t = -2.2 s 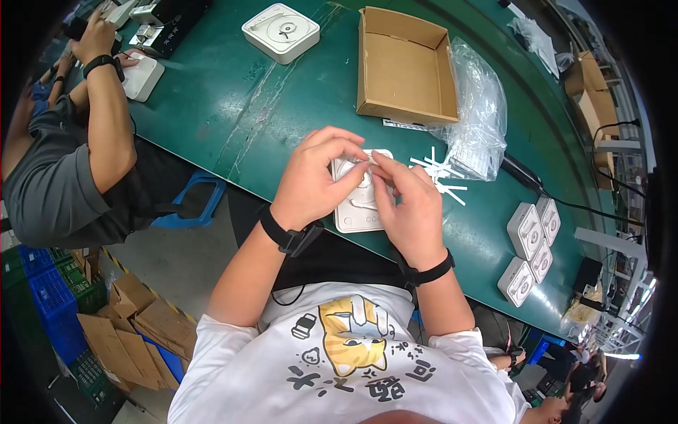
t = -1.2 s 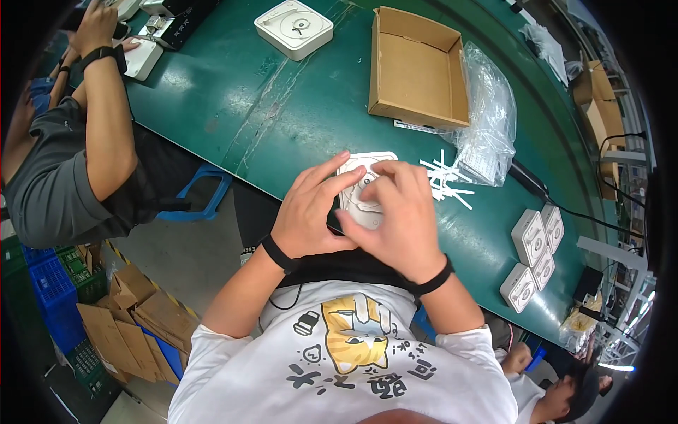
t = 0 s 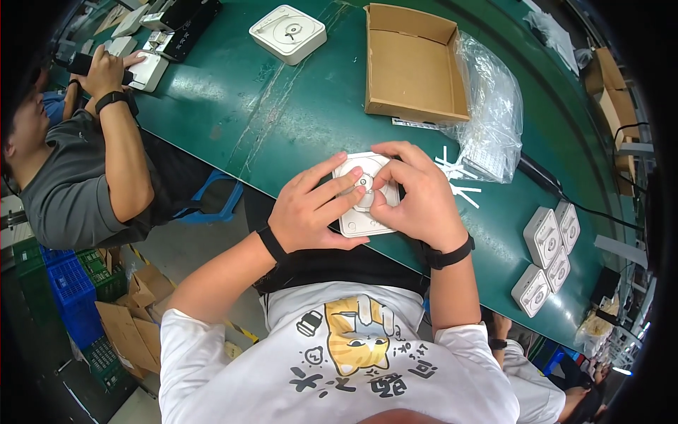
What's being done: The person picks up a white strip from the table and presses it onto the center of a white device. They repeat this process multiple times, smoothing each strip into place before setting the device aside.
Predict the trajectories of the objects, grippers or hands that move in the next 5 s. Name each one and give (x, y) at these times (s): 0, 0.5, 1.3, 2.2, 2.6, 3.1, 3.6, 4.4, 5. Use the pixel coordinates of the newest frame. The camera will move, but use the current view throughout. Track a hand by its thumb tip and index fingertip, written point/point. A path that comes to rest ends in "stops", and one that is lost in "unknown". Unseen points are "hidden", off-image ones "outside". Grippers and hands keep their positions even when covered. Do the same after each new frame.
white square device: (367, 194) (369, 196) (349, 188) (349, 186) (350, 191) (427, 211) (519, 269) stops
white square device: (288, 33) (288, 33) (288, 33) (288, 33) (288, 33) (288, 33) (288, 33) (311, 107) (321, 153)
left hand: (360, 231)/(361, 192) (364, 201)/(364, 178) (351, 196)/(345, 186) (348, 194)/(340, 194) (348, 192)/(347, 167) (310, 174)/(318, 161) (334, 155)/(337, 138) (320, 122)/(316, 87) (327, 166)/(325, 147)
right hand: (381, 193)/(383, 184) (383, 194)/(385, 186) (368, 191)/(374, 170) (366, 190)/(372, 168) (364, 195)/(371, 163) (386, 242)/(446, 194) (507, 256)/(537, 256) (428, 165)/(434, 155) (420, 155)/(427, 151)

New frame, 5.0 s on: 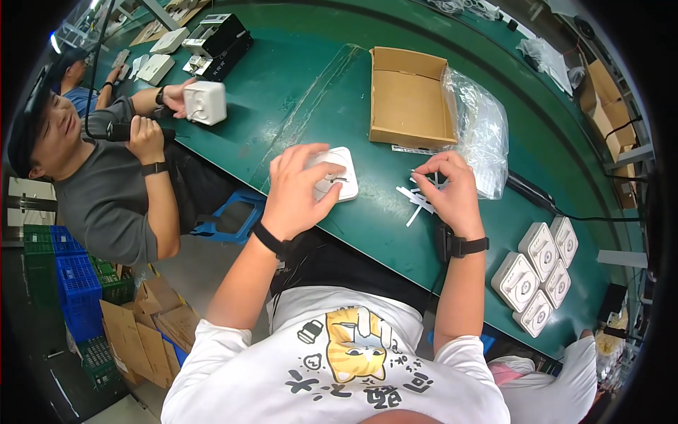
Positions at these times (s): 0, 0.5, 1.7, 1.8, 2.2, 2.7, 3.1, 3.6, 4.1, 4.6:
white square device: (331, 175) (370, 194) (373, 194) (373, 194) (373, 194) (372, 194) (373, 193) (370, 194) (371, 210) (379, 214)
thin white strip: (422, 175) (408, 174) (411, 177) (409, 177) (409, 180) (412, 174) (413, 177) (405, 172) (416, 206) (412, 208)
left hand: (335, 186)/(334, 170) (378, 200)/(376, 193) (377, 195)/(374, 190) (377, 194)/(374, 189) (378, 195)/(376, 189) (377, 195)/(372, 192) (376, 195)/(373, 192) (374, 200)/(370, 189) (381, 243)/(365, 190) (386, 251)/(366, 191)
right hand: (416, 179)/(422, 174) (400, 179)/(404, 171) (391, 190)/(394, 177) (390, 191)/(392, 177) (390, 191)/(393, 180) (388, 189)/(393, 182) (385, 191)/(395, 187) (383, 193)/(387, 184) (385, 209)/(393, 201) (387, 211)/(397, 203)

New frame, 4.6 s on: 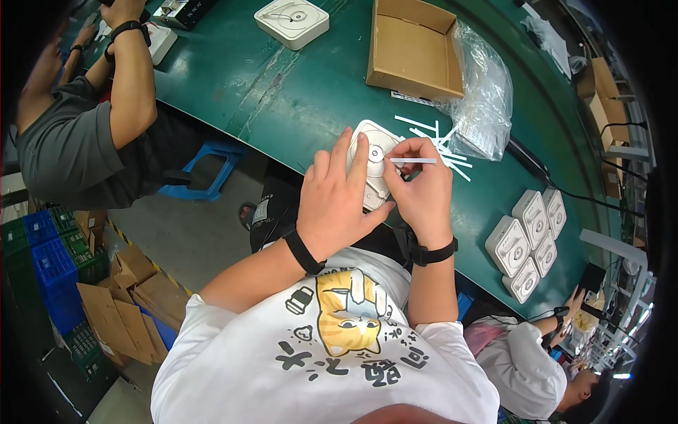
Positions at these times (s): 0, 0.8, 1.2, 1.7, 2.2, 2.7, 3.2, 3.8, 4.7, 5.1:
thin white strip: (411, 160) (416, 165) (405, 143) (376, 141) (376, 145) (371, 157) hidden hidden hidden hidden
left hand: (380, 204)/(362, 137) (385, 204)/(364, 144) (391, 152)/(395, 135) (373, 144)/(369, 135) (365, 146)/(361, 138) (365, 200)/(365, 164) (370, 208)/(374, 150) (369, 208)/(371, 148) (366, 205)/(373, 169) (371, 166)/(373, 146)
right hand: (383, 161)/(395, 154) (396, 158)/(408, 141) (390, 155)/(404, 136) (390, 158)/(395, 149) (395, 161)/(394, 156) (391, 167)/(381, 158) (366, 169)/(382, 167) (367, 175)/(385, 173) (386, 167)/(388, 158) (385, 168)/(388, 159)

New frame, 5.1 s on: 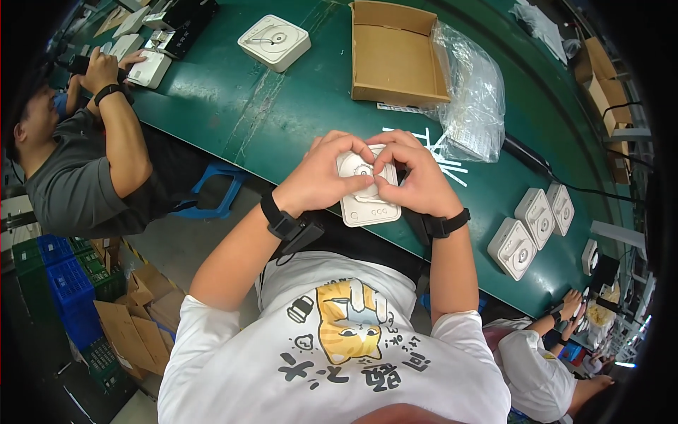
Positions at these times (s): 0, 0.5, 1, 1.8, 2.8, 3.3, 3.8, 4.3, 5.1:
white square device: (368, 184) (369, 184) (351, 180) (348, 182) (485, 224) (517, 238) (513, 247) stops
left hand: (366, 181)/(366, 160) (365, 181)/(367, 162) (350, 179)/(346, 173) (353, 178)/(353, 149) (345, 163)/(344, 156) (339, 170)/(343, 165) (338, 179)/(343, 177) (281, 124)/(262, 85) (299, 119)/(289, 75)
right hand: (379, 182)/(381, 173) (378, 181)/(382, 172) (366, 173)/(375, 157) (367, 182)/(376, 157) (465, 227)/(507, 217) (506, 230)/(535, 230) (413, 134)/(417, 135) (412, 140)/(415, 133) (400, 131)/(406, 128)

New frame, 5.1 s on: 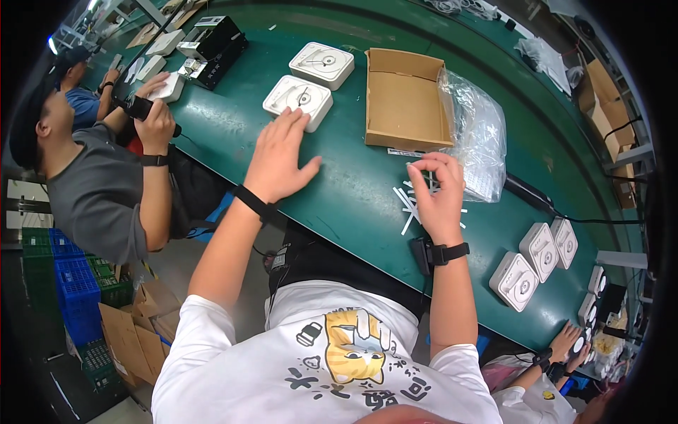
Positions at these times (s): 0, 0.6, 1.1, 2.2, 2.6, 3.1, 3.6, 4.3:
white square device: (298, 102) (352, 186) (364, 204) (364, 203) (363, 203) (362, 202) (364, 203) (370, 200)
thin white strip: hidden (415, 169) (393, 194) (394, 201) (393, 202) (391, 202) (391, 205) (401, 196)
left hand: (315, 159)/(307, 117) (352, 178)/(341, 161) (370, 198)/(365, 192) (376, 206)/(372, 202) (376, 206)/(371, 203) (370, 203)/(370, 201) (371, 205)/(370, 202) (384, 202)/(378, 200)
right hand: (407, 172)/(413, 170) (411, 174)/(415, 168) (389, 197)/(391, 189) (389, 207)/(389, 199) (387, 209)/(386, 200) (385, 209)/(385, 199) (384, 209)/(386, 201) (397, 206)/(400, 198)

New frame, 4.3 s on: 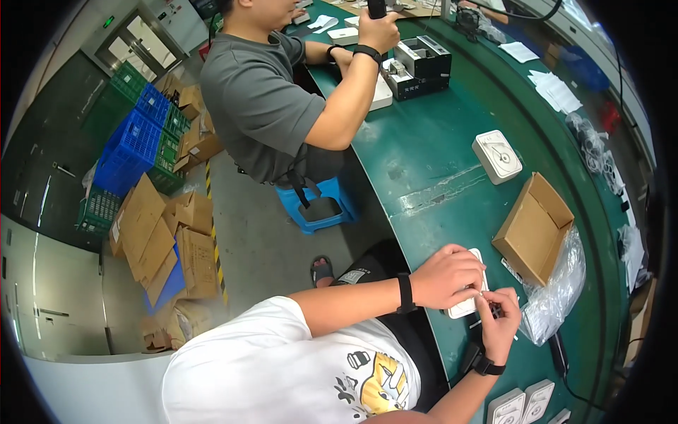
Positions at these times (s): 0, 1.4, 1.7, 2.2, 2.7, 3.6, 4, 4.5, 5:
thin white strip: (484, 296) (490, 296) (492, 298) (500, 296) (491, 292) (502, 290) stops
right hand: (476, 300)/(483, 297) (483, 294)/(487, 292) (483, 293)/(487, 290) (486, 296)/(491, 290) (484, 287)/(501, 273) (481, 290)/(479, 290) stops

